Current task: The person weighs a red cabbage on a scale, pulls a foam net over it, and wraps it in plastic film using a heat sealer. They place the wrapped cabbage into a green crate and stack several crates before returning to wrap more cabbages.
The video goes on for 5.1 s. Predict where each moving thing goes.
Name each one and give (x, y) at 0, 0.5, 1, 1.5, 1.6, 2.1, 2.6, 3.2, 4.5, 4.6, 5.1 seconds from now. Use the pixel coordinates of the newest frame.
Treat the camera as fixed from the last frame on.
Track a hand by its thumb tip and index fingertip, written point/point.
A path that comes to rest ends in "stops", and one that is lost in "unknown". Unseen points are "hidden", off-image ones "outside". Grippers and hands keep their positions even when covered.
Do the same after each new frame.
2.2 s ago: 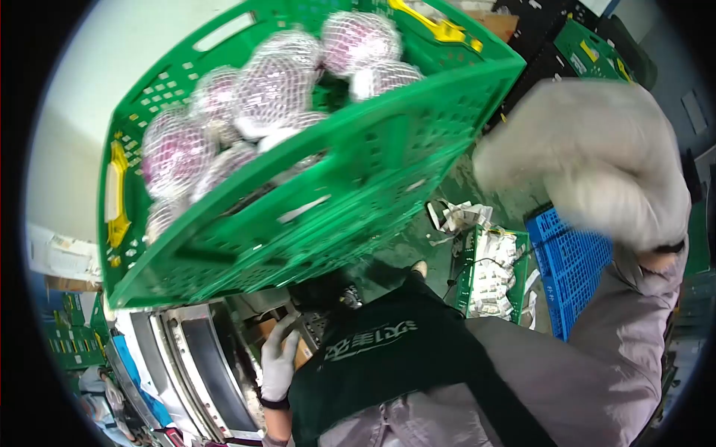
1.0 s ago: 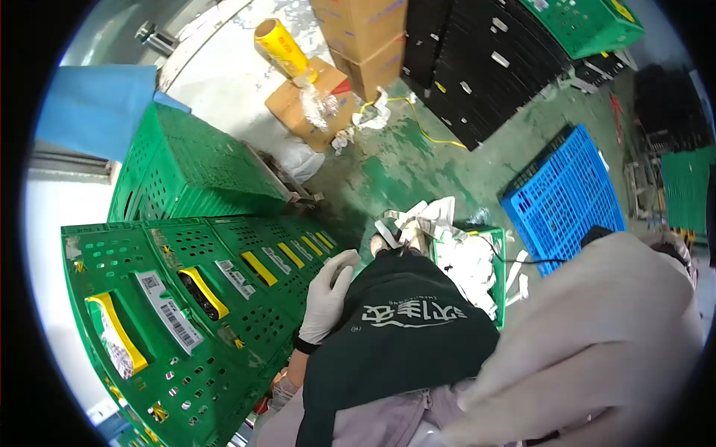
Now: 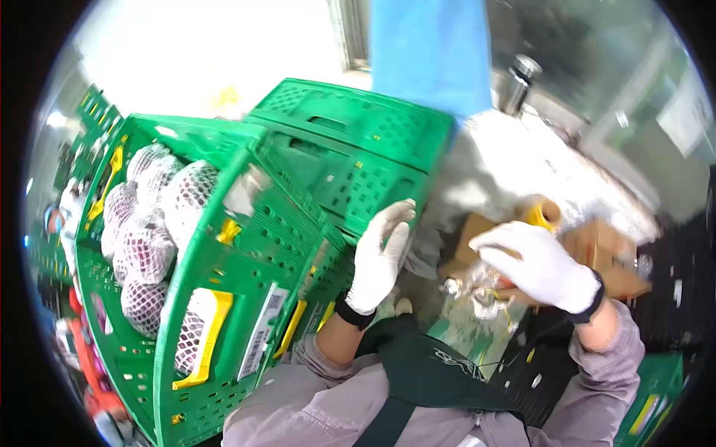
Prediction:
green folding crate: (349, 145) (320, 145) (339, 109) (338, 127) (339, 127) (331, 117) (319, 123) (328, 107) (300, 99) (298, 98) (307, 59)
left hand: (404, 228)/(409, 209) (386, 242)/(379, 225) (417, 205)/(384, 182) (410, 231)/(392, 219) (408, 239)/(389, 226) (405, 238)/(403, 216) (409, 232)/(396, 238) (401, 234)/(360, 238) (391, 179)/(386, 170) (392, 182)/(386, 171) (388, 177)/(379, 168)
right hand: (486, 261)/(481, 249) (323, 142)/(326, 123) (361, 56)/(360, 56) (339, 141)/(345, 138) (335, 144)/(341, 144) (286, 141)/(279, 150) (335, 167)/(336, 155) (432, 114)/(420, 90) (233, 81)/(231, 74) (221, 91)/(222, 83) (259, 104)/(259, 105)

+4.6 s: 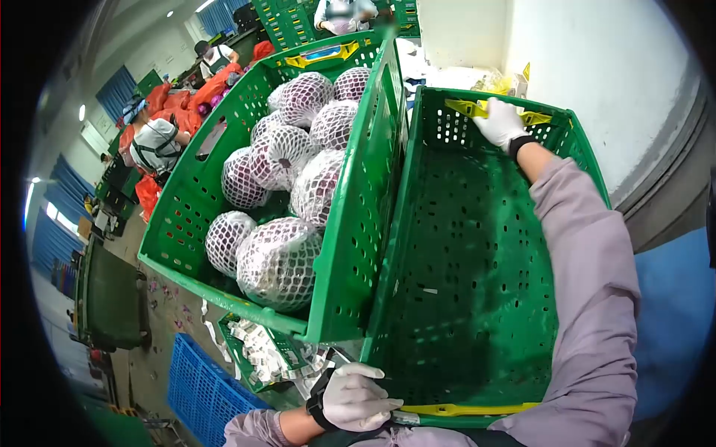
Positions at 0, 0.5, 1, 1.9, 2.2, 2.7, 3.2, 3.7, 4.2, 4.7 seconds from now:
green folding crate: (481, 263) (491, 261) (527, 268) hidden outside (298, 62) (250, 81) (273, 81) (318, 77) (317, 30)
left hand: (391, 409)/(401, 403) (388, 410)/(396, 401) (387, 419)/(358, 365) unknown
right hand: (480, 113)/(489, 106) (471, 194)/(478, 186) outside/(499, 441) unknown

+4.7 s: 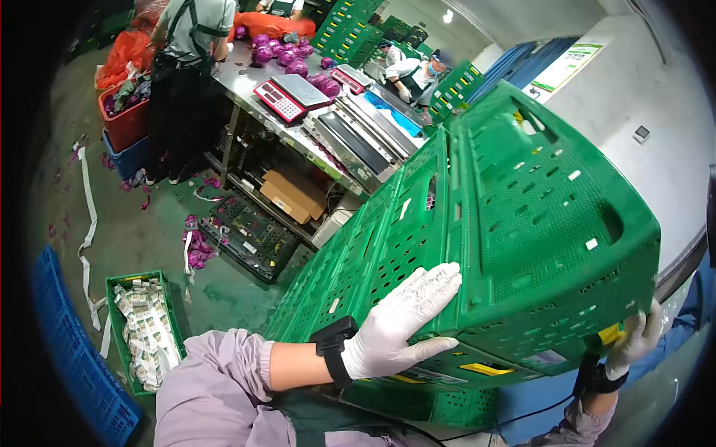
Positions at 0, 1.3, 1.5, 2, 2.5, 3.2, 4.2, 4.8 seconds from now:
green folding crate: (548, 229) (527, 198) stops
right hand: (643, 308)/(640, 294) (258, 310)/(256, 303) (254, 257)/(250, 255) (238, 186)/(239, 186) (218, 159)/(219, 162) (223, 168)/(225, 172) (414, 127)/(415, 131) (434, 111)/(442, 111)

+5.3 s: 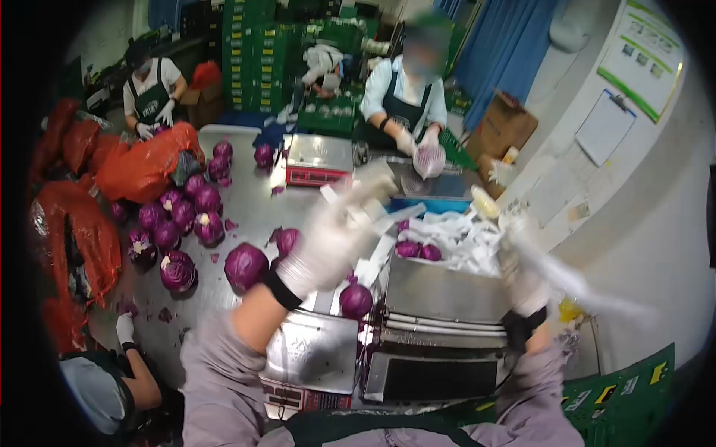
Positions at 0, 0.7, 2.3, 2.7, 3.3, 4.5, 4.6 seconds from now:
white foam net: (565, 277) (385, 422) (251, 269) (252, 311) (292, 369) (288, 376) (289, 377)
red cabbage: (246, 268) (246, 268) (254, 271) (252, 300) (293, 365) stops
left hand: (378, 223)/(374, 177) (314, 378)/(329, 381) (228, 269)/(240, 273) (218, 304)/(241, 299) (250, 352)/(261, 348) (254, 384)/(274, 381) (256, 384)/(276, 382)
right hand: (513, 241)/(507, 234) (373, 379)/(348, 379) (257, 246)/(262, 252) (263, 280)/(260, 277) (319, 342)/(303, 337) (321, 361)/(310, 369) (321, 366)/(313, 375)

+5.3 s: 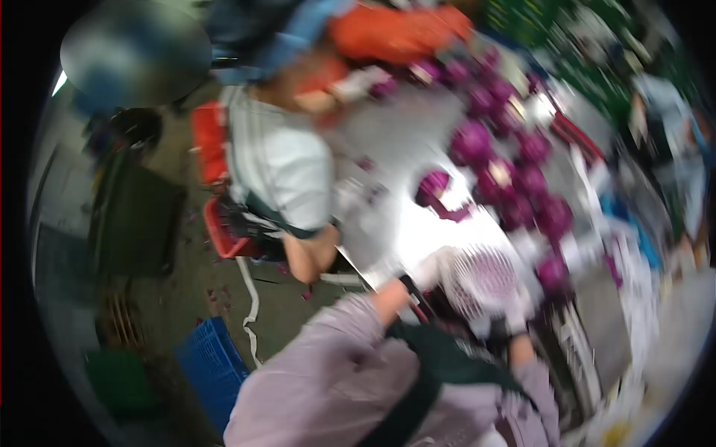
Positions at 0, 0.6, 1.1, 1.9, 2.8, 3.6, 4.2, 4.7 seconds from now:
white foam net: (481, 280) (476, 285) (507, 294) (492, 288) (468, 292) (619, 348) stops
red cabbage: (483, 279) (476, 285) (508, 291) (477, 296) (468, 292) (619, 348) stops
clear plastic film: hidden hidden hidden hidden hidden (591, 381) (590, 376) (667, 362)
left hand: (455, 255)/(463, 254) (463, 254)/(471, 262) (520, 262)/(527, 241) (480, 250)/(482, 250) (459, 271)/(459, 270) (639, 344)/(632, 324) (578, 347)/(583, 350) (651, 342)/(659, 338)
right hand: (515, 281)/(501, 274) (506, 280)/(506, 283) (549, 272)/(537, 268) (533, 271)/(526, 266) (513, 286)/(498, 277) (632, 358)/(631, 349) (597, 398)/(597, 395) unknown

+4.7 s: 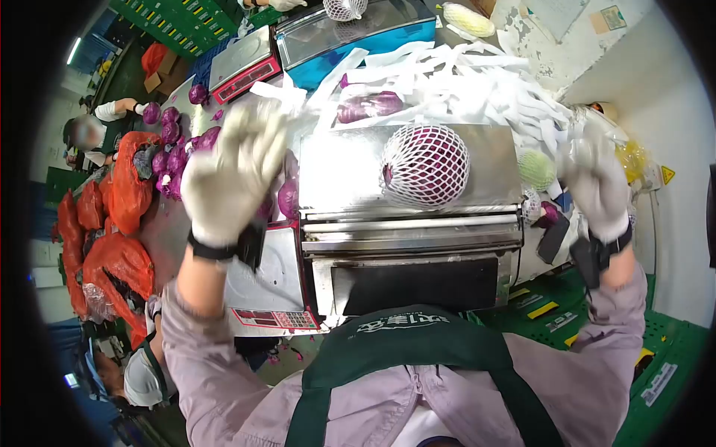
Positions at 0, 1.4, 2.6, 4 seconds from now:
white foam net: (426, 165) (345, 342) (358, 390) hidden
red cabbage: (426, 165) (345, 342) (358, 390) hidden
clear plastic film: (420, 129) (350, 340) (361, 382) hidden
left hand: (293, 191)/(315, 156) (275, 329)/(300, 339) (360, 402)/(383, 387) (294, 306)/(291, 267)
right hand: (572, 155)/(552, 136) (418, 329)/(417, 337) (416, 330)/(402, 332) unknown

